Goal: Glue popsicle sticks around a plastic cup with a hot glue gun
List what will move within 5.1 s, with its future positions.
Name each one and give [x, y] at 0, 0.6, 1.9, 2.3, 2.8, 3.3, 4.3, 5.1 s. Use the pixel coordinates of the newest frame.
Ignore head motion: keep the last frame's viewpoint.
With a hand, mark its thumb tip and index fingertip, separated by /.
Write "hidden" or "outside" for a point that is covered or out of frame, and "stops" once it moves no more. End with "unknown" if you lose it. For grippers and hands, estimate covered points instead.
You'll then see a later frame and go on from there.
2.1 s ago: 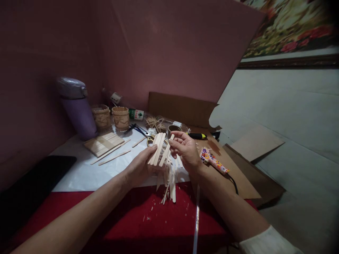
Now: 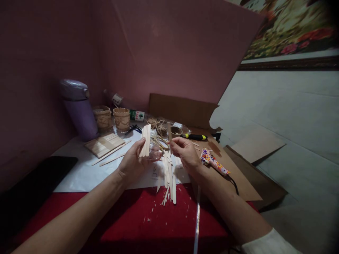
clear plastic cup covered with popsicle sticks: [149, 144] [156, 151] [160, 153] [160, 153] [160, 153] [160, 154] [149, 142] [148, 141]
wooden popsicle stick: [170, 138] [172, 145] [166, 153] [166, 153] [166, 154] [165, 154] [154, 141] [154, 141]
left hand: [147, 140]/[156, 142] [156, 145]/[165, 149] [161, 148]/[166, 148] [166, 152]/[167, 148] [168, 156]/[165, 149] [168, 157]/[166, 149] [157, 143]/[153, 140] [157, 144]/[152, 137]
right hand: [167, 142]/[170, 145] [171, 146]/[175, 127] [168, 145]/[171, 135] [167, 147]/[169, 137] [166, 147]/[169, 137] [165, 148]/[167, 137] [162, 155]/[152, 146] [163, 155]/[153, 147]

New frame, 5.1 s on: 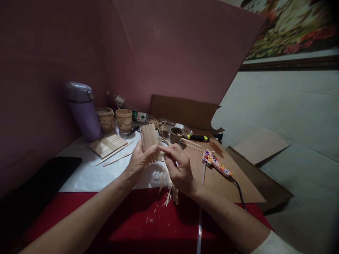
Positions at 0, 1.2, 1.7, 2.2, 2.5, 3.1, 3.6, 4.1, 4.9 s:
clear plastic cup covered with popsicle sticks: [150, 142] [146, 147] stops
wooden popsicle stick: [156, 142] [152, 146] stops
left hand: [159, 145]/[154, 138] [154, 152]/[144, 135] [153, 153]/[147, 140] stops
right hand: [166, 155]/[156, 147] [171, 149]/[167, 148] [161, 146]/[150, 134] [161, 147]/[151, 135] stops

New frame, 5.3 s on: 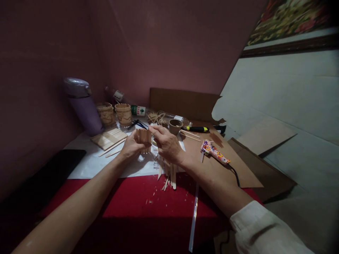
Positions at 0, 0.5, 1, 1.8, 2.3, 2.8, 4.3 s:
wooden popsicle stick: [149, 139] [148, 134] [148, 135] [147, 135] [150, 135] [146, 132] [146, 132]
floral hot glue gun: [213, 151] [213, 151] [213, 151] [213, 151] [213, 151] [213, 151] [203, 145]
left hand: [152, 145]/[146, 132] [149, 136]/[152, 133] [150, 134]/[153, 133] [151, 135]/[152, 135] [154, 137]/[154, 134] [152, 134]/[149, 133] [151, 135]/[149, 132]
right hand: [156, 139]/[146, 128] [161, 142]/[152, 135] [160, 151]/[149, 141] [161, 152]/[149, 141] [159, 156]/[150, 144] [178, 132]/[178, 133] [208, 147]/[203, 150]

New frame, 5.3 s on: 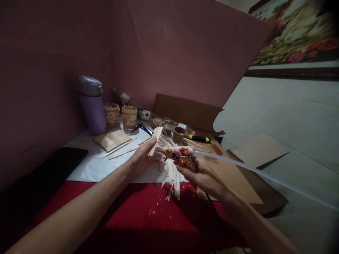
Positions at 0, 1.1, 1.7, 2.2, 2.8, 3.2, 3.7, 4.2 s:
right hand: [175, 166]/[178, 167] [173, 167]/[172, 169] [174, 168]/[172, 171] [173, 166]/[167, 161] [173, 164]/[175, 170] [175, 163]/[174, 167] [177, 161]/[172, 161] [178, 160]/[175, 162]

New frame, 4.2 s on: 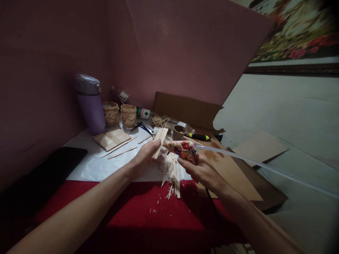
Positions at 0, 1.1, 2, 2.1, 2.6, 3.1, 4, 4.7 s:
clear plastic cup covered with popsicle sticks: [160, 145] [162, 145] [164, 150] [164, 149] [159, 145] [155, 139] stops
wooden popsicle stick: [162, 143] [163, 145] [162, 148] [163, 148] [160, 144] [155, 136] stops
floral hot glue gun: [185, 150] [188, 147] [193, 143] [194, 142] [211, 137] [211, 154] [214, 159] [214, 159]
left hand: [162, 140]/[168, 145] [164, 141]/[169, 145] [164, 145]/[171, 151] [165, 145]/[172, 151] [162, 140]/[165, 146] [154, 134]/[158, 138] stops
right hand: [178, 158]/[175, 160] [180, 154]/[190, 165] [182, 152]/[190, 164] [183, 152]/[189, 163] [201, 144]/[204, 151] [212, 159]/[212, 159] [183, 161]/[181, 162] [184, 162]/[184, 165]

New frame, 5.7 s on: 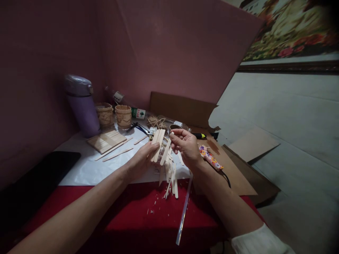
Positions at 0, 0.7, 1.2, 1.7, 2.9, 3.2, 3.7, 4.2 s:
clear plastic cup covered with popsicle sticks: [158, 147] [161, 150] [162, 150] [162, 150] [159, 148] [161, 147] [152, 141] [150, 140]
wooden popsicle stick: [160, 145] [162, 148] [163, 149] [164, 150] [161, 148] [163, 147] [154, 141] [151, 139]
wooden popsicle stick: [166, 150] [165, 150] [166, 150] [166, 152] [165, 148] [166, 148] [157, 141] [155, 139]
left hand: [161, 142]/[167, 145] [163, 144]/[166, 148] [167, 148]/[166, 147] [169, 153]/[166, 147] [167, 151]/[164, 142] [167, 152]/[163, 142] [160, 141]/[157, 140] [157, 140]/[155, 139]
right hand: [170, 134]/[173, 132] [169, 134]/[170, 135] [169, 134]/[171, 135] [168, 135]/[170, 136] [166, 136]/[168, 142] [168, 135]/[167, 141] [170, 141]/[168, 142] [164, 155]/[156, 151]

